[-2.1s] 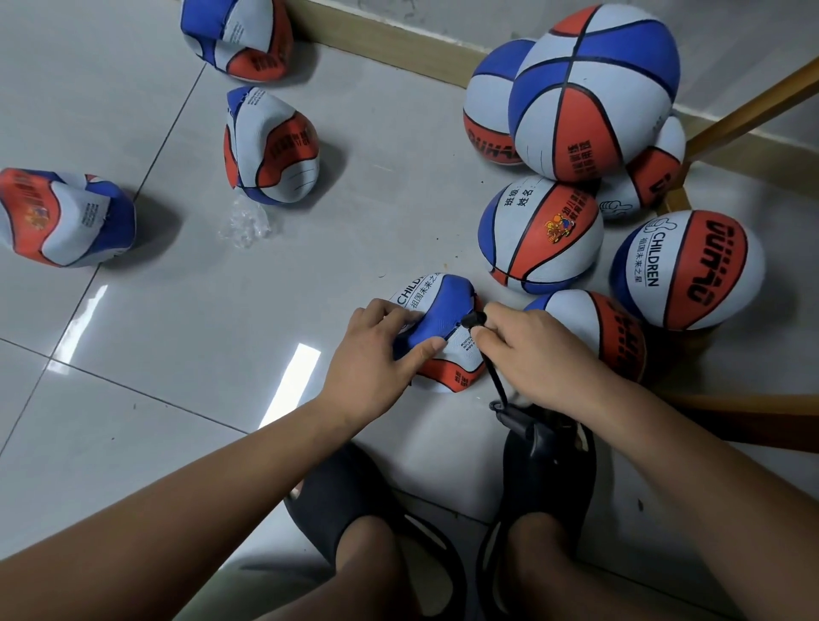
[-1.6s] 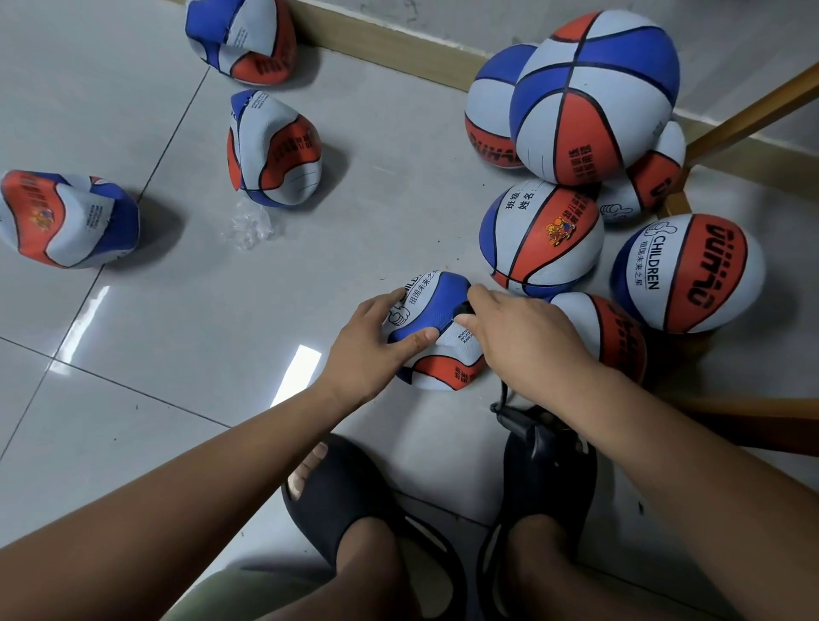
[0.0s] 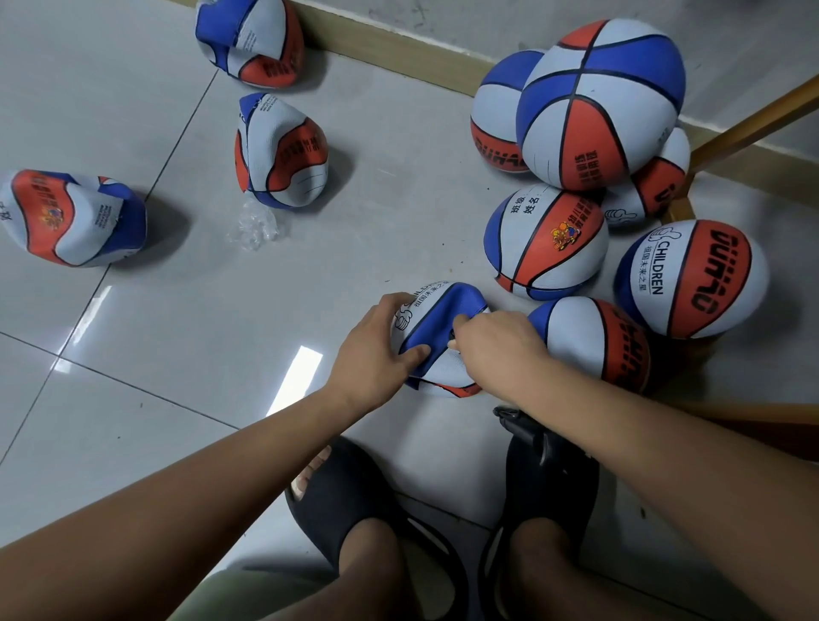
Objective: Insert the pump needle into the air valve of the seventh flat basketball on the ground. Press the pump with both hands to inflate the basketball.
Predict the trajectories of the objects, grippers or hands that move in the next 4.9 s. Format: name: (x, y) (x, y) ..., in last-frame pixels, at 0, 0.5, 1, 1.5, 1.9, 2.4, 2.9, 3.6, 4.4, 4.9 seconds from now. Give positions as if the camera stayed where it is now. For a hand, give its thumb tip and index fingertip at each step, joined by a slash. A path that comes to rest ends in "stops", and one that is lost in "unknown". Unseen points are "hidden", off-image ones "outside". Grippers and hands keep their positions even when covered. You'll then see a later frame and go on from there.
red, white and blue basketball: (438, 337) (443, 335) (439, 336) (439, 335) (433, 331) (430, 316) (442, 328) stops
black air pump with hose and needle: (535, 435) (534, 434) (537, 434) (539, 436) (535, 432) (532, 433) (532, 433) (530, 419) (562, 429) (541, 431)
left hand: (421, 346)/(409, 300) (429, 343)/(417, 297) (418, 346)/(408, 297) (414, 348)/(414, 298) (403, 333)/(405, 278) (402, 311)/(400, 269) (473, 361)/(489, 334) (543, 448)/(526, 429) (590, 418)/(582, 426) (556, 436)/(545, 440)
right hand: (468, 336)/(469, 327) (458, 326)/(482, 327) (479, 327)/(471, 323) (465, 336)/(467, 343) (448, 323)/(462, 332) (502, 344)/(529, 369) (611, 378)/(631, 388) (598, 458)/(582, 475) (631, 429)/(624, 450) (586, 445)/(580, 465)

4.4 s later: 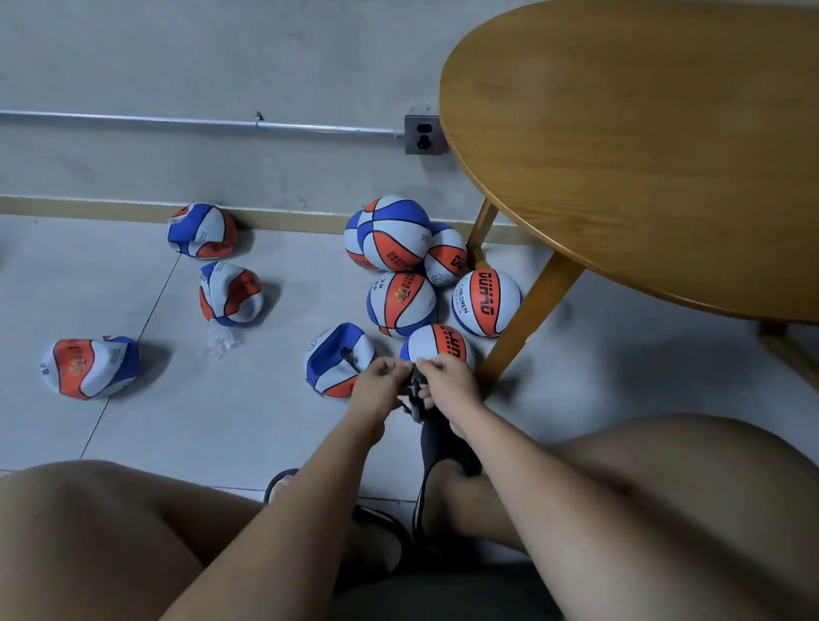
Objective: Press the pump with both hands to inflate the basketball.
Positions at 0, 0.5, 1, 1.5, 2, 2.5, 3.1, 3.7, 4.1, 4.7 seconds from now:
black air pump with hose and needle: (416, 391) (417, 405) (414, 386) (419, 405) (413, 384) (419, 409) (414, 393) (413, 391) (411, 395) (412, 382)
left hand: (406, 367)/(406, 373) (411, 394)/(407, 399) (408, 355)/(405, 359) (415, 393)/(407, 402) (407, 353)/(397, 359) (414, 396)/(405, 404) (408, 367)/(403, 381) (405, 360)/(400, 370) (401, 371)/(395, 384) (404, 348)/(397, 357)
right hand: (425, 366)/(425, 377) (425, 392)/(425, 403) (419, 353)/(420, 363) (422, 391)/(426, 403) (418, 350)/(419, 362) (424, 392)/(426, 404) (415, 367)/(419, 387) (415, 361)/(416, 377) (413, 375)/(416, 389) (421, 353)/(417, 362)

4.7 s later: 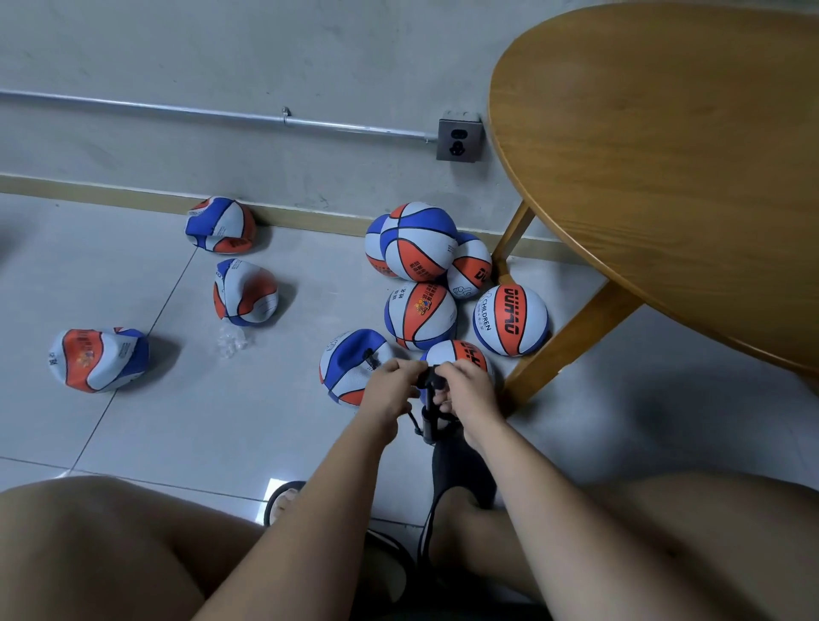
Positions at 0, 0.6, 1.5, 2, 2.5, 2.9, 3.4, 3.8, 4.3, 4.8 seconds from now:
black air pump with hose and needle: (429, 402) (438, 434) (433, 429) (430, 407) (432, 428) (431, 405) (433, 428) (429, 403) (432, 427) (430, 404)
left hand: (424, 368)/(416, 376) (436, 433)/(427, 433) (435, 425)/(425, 429) (429, 383)/(419, 381) (431, 426)/(419, 432) (431, 381)/(417, 390) (429, 417)/(420, 421) (423, 374)/(413, 386) (428, 416)/(419, 424) (423, 375)/(413, 398)
right hand: (442, 374)/(437, 383) (453, 421)/(447, 426) (441, 419)/(442, 427) (438, 381)/(437, 383) (437, 427)/(440, 427) (441, 378)/(443, 382) (440, 420)/(442, 429) (439, 381)/(439, 387) (438, 417)/(441, 426) (441, 382)/(438, 390)

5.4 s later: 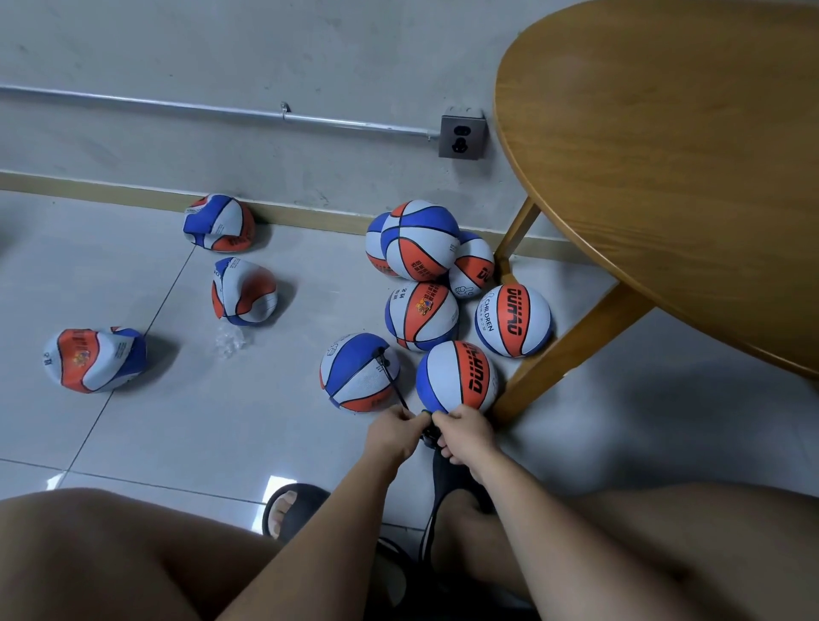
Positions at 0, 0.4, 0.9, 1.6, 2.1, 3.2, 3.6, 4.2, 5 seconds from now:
black air pump with hose and needle: (430, 428) (430, 417) (432, 417) (432, 405) (430, 428) (431, 425) (432, 427) (430, 416) (431, 403)
left hand: (427, 415)/(415, 432) (429, 395)/(416, 407) (430, 394)/(421, 408) (430, 370)/(422, 383) (427, 414)/(417, 430) (426, 408)/(414, 424) (428, 410)/(417, 428) (428, 392)/(417, 406) (427, 366)/(411, 380)
right hand: (436, 415)/(442, 427) (441, 398)/(441, 408) (441, 399)/(441, 406) (444, 374)/(445, 382) (439, 418)/(441, 425) (437, 412)/(442, 421) (437, 413)/(442, 425) (437, 397)/(441, 406) (436, 367)/(442, 384)

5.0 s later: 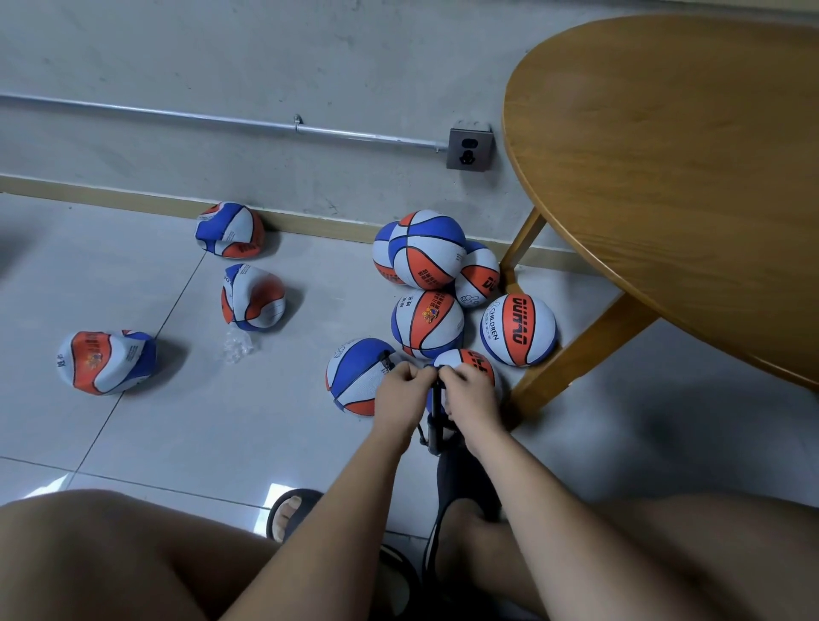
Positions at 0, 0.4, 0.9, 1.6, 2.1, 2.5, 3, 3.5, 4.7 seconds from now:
black air pump with hose and needle: (436, 410) (434, 428) (434, 427) (435, 433) (433, 423) (433, 430) (433, 444) (435, 419) (436, 417)
left hand: (433, 372)/(418, 386) (431, 408)/(420, 422) (432, 406)/(420, 418) (434, 416)/(420, 430) (429, 399)/(420, 416) (430, 409)/(420, 422) (431, 434)/(424, 455) (435, 395)/(426, 411) (438, 391)/(427, 404)
right hand: (442, 374)/(448, 391) (439, 413)/(442, 426) (441, 409)/(445, 424) (441, 420)/(443, 431) (440, 401)/(442, 413) (438, 413)/(442, 426) (441, 439)/(442, 450) (444, 400)/(448, 410) (445, 394)/(448, 405)

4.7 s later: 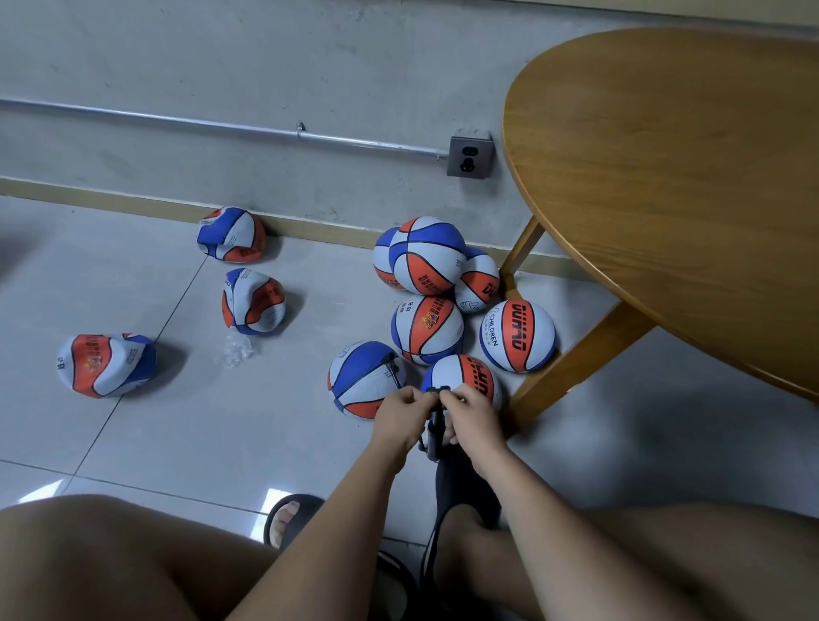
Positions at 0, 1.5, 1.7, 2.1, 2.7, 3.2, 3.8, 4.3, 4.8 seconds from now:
black air pump with hose and needle: (435, 423) (436, 440) (435, 446) (434, 415) (435, 442) (433, 415) (432, 441) (431, 419) (431, 439)
left hand: (437, 397)/(427, 410) (433, 427)/(426, 442) (432, 435)/(425, 454) (433, 381)/(425, 396) (431, 425)/(422, 448) (431, 381)/(418, 397) (428, 420)/(421, 442) (427, 390)/(414, 409) (427, 418)/(417, 441)
right hand: (444, 400)/(447, 411) (441, 427)/(445, 441) (440, 436)/(442, 451) (442, 385)/(452, 402) (438, 431)/(444, 446) (441, 385)/(449, 403) (436, 428)/(444, 441) (437, 391)/(448, 410) (437, 424)/(441, 438)

